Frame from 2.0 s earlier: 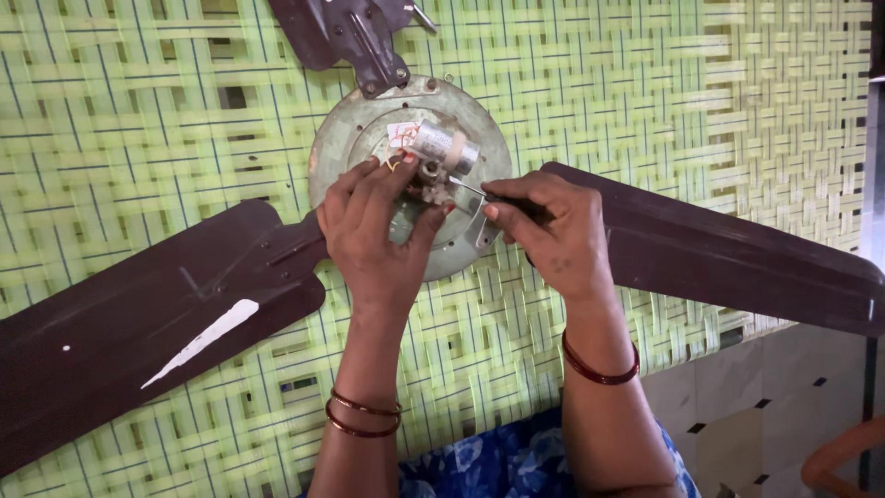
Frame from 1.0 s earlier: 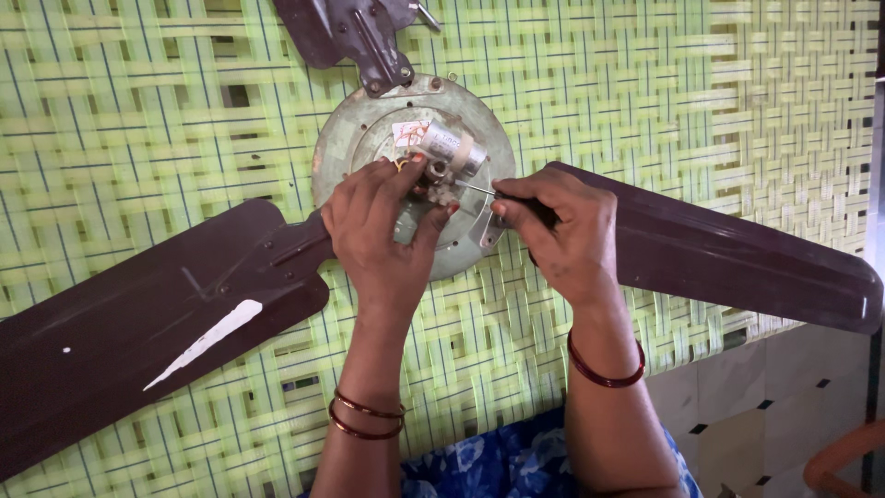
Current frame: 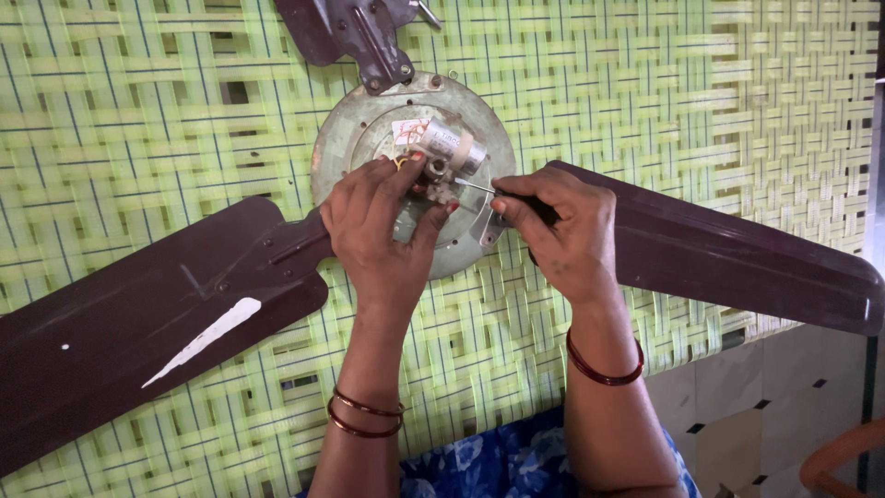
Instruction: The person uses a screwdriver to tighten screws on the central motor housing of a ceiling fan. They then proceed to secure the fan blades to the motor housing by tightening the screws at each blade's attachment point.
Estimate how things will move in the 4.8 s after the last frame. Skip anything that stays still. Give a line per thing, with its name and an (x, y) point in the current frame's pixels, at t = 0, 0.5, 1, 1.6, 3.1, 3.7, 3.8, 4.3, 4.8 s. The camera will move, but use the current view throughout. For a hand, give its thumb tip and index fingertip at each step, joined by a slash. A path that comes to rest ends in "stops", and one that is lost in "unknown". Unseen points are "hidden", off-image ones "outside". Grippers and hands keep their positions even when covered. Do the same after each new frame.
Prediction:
black-handled screwdriver: (506, 195) (505, 196) (503, 198) (501, 198) (500, 198) (500, 198) (500, 198) (499, 202) (481, 224)
right hand: (495, 200)/(500, 179) (492, 204)/(499, 182) (489, 204)/(496, 185) (489, 201)/(495, 185) (488, 202)/(495, 186) (487, 201)/(494, 185) (487, 202)/(495, 186) (489, 205)/(491, 193) (463, 228)/(459, 223)

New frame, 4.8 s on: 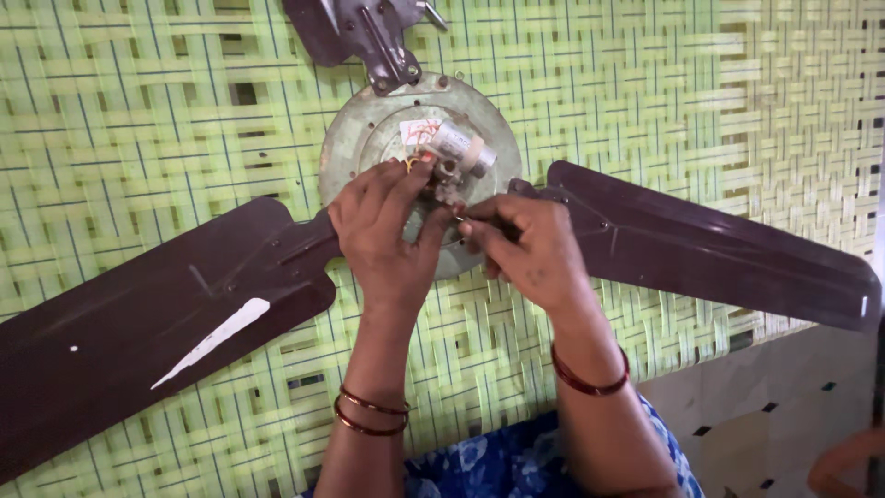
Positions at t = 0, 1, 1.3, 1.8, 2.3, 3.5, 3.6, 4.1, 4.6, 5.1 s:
black-handled screwdriver: (487, 224) (504, 206) (501, 207) (517, 206) (515, 208) (519, 198) (519, 195) (519, 183) (521, 178) (521, 176)
silver cylindrical capacitor with mount: (463, 149) (456, 146) (445, 138) (438, 139) (434, 141) (427, 140) (428, 141) (414, 144) (417, 152) (414, 153)
left hand: (453, 209)/(426, 164) (445, 212)/(421, 159) (440, 207)/(424, 165) (441, 202)/(425, 185) (443, 202)/(425, 192) (443, 205)/(418, 198) (446, 203)/(420, 198) (437, 204)/(387, 156) (439, 200)/(398, 161) (440, 199)/(396, 156)
right hand: (469, 228)/(464, 223) (493, 208)/(493, 200) (492, 204)/(489, 206) (511, 207)/(515, 202) (508, 210)/(513, 206) (515, 201)/(511, 179) (529, 197)/(510, 171) (540, 188)/(536, 181) (543, 183)/(544, 168) (539, 177)/(537, 173)

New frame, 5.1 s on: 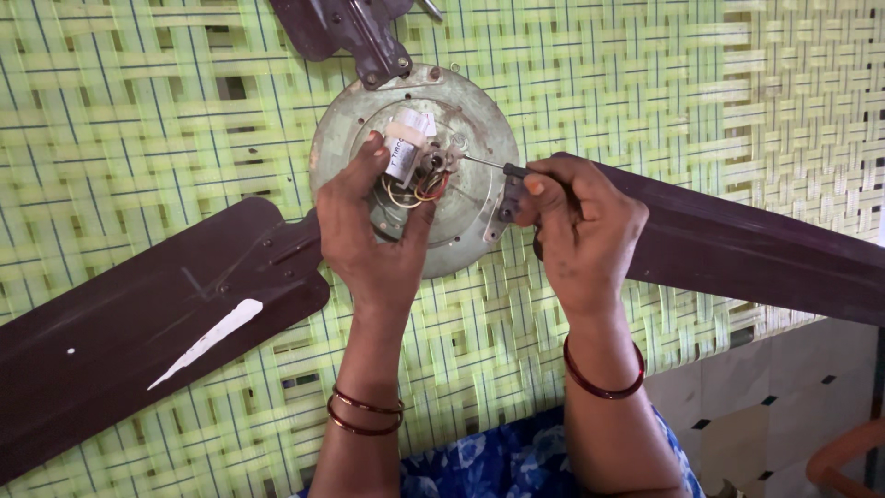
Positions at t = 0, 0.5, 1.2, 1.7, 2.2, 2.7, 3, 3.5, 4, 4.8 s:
right hand: (533, 171)/(531, 167) (532, 174)/(534, 169) (530, 175)/(527, 195) (529, 172)/(528, 182) (540, 175)/(542, 161) (536, 168)/(532, 184) (540, 166)/(527, 195) (526, 177)/(523, 175) (517, 185)/(519, 176) (515, 183)/(517, 173)

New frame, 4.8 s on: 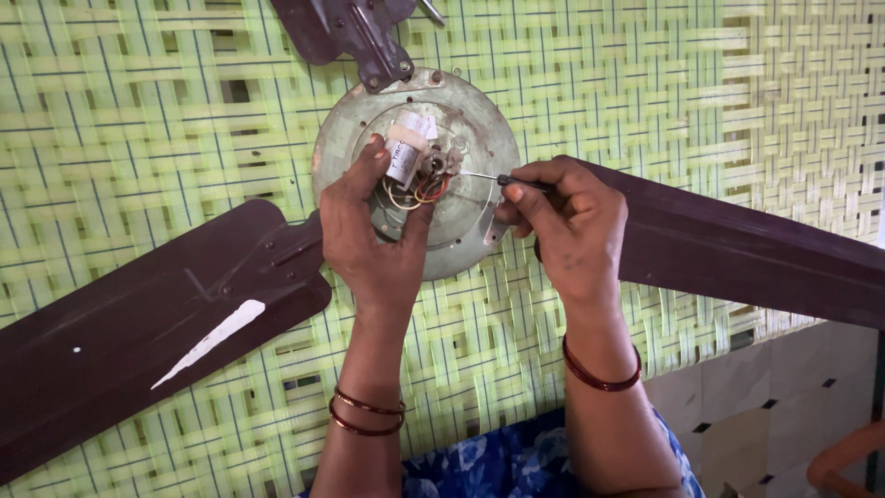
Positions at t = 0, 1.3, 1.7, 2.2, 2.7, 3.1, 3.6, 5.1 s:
black-handled screwdriver: (509, 180) (509, 187) (509, 184) (510, 181) (507, 187) (508, 185) (504, 208) (499, 212)
silver cylindrical capacitor with mount: (405, 148) (407, 151) (409, 151) (407, 149) (405, 151) (406, 150) (406, 153) (408, 189)
right hand: (515, 185)/(517, 176) (514, 191)/(520, 190) (513, 191)/(518, 181) (518, 185)/(514, 174) (510, 179)/(507, 195) (510, 187)/(512, 185) (503, 215)/(510, 207) (494, 217)/(496, 212)

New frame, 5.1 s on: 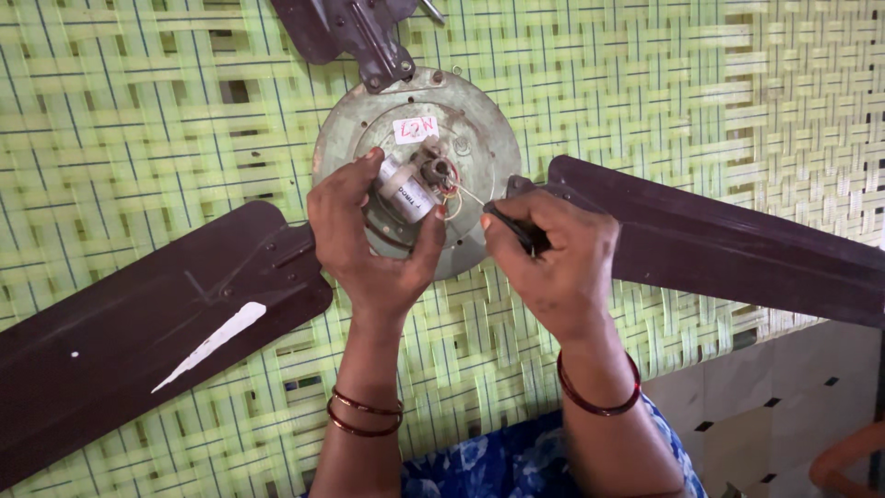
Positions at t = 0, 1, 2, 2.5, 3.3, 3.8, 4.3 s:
black-handled screwdriver: (498, 213) (482, 205) (482, 205) (498, 203) (507, 209) (514, 188) (513, 187)
silver cylindrical capacitor with mount: (405, 190) (404, 188) (408, 189) (408, 190) (411, 198) (435, 205) (440, 204)
left hand: (437, 208)/(377, 160) (440, 203)/(377, 159) (442, 207)/(382, 161) (440, 207)/(380, 161) (431, 223)/(382, 171) (448, 219)/(408, 185) (456, 220)/(427, 191)
right hand: (492, 218)/(494, 212) (467, 203)/(471, 202) (479, 194)/(471, 220) (491, 199)/(494, 205) (503, 208)/(509, 216) (515, 180)/(517, 180) (483, 187)/(472, 198)

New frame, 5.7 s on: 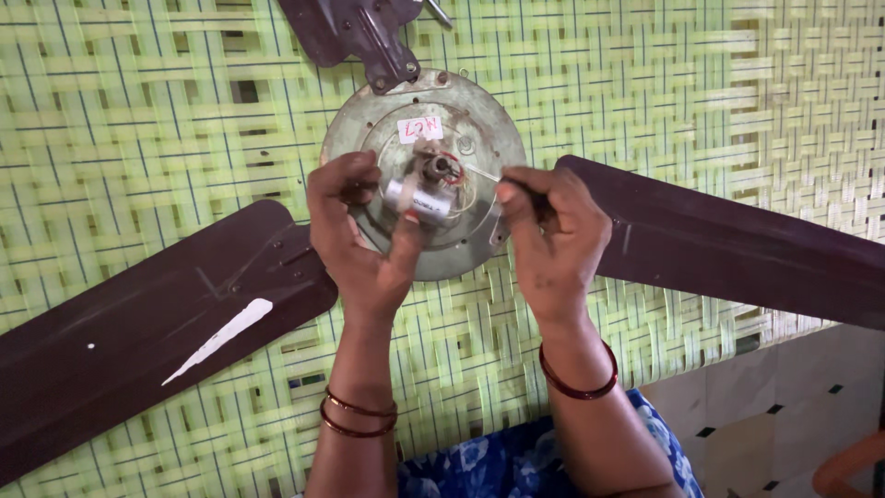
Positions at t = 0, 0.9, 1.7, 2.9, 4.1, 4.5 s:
black-handled screwdriver: (509, 184) (513, 188) (547, 201) (475, 235) (512, 188) (510, 188)
silver cylindrical capacitor with mount: (419, 199) (410, 154) (416, 139) (449, 145) stops
left hand: (411, 215)/(364, 169) (448, 211)/(369, 152) (384, 180)/(347, 153) (404, 190)/(412, 157) (454, 205)/(418, 195) (455, 206)/(419, 195)
right hand: (501, 184)/(509, 174) (521, 188)/(521, 185) (543, 195)/(547, 207) (475, 244)/(483, 247) (511, 192)/(509, 176) (507, 194)/(509, 176)

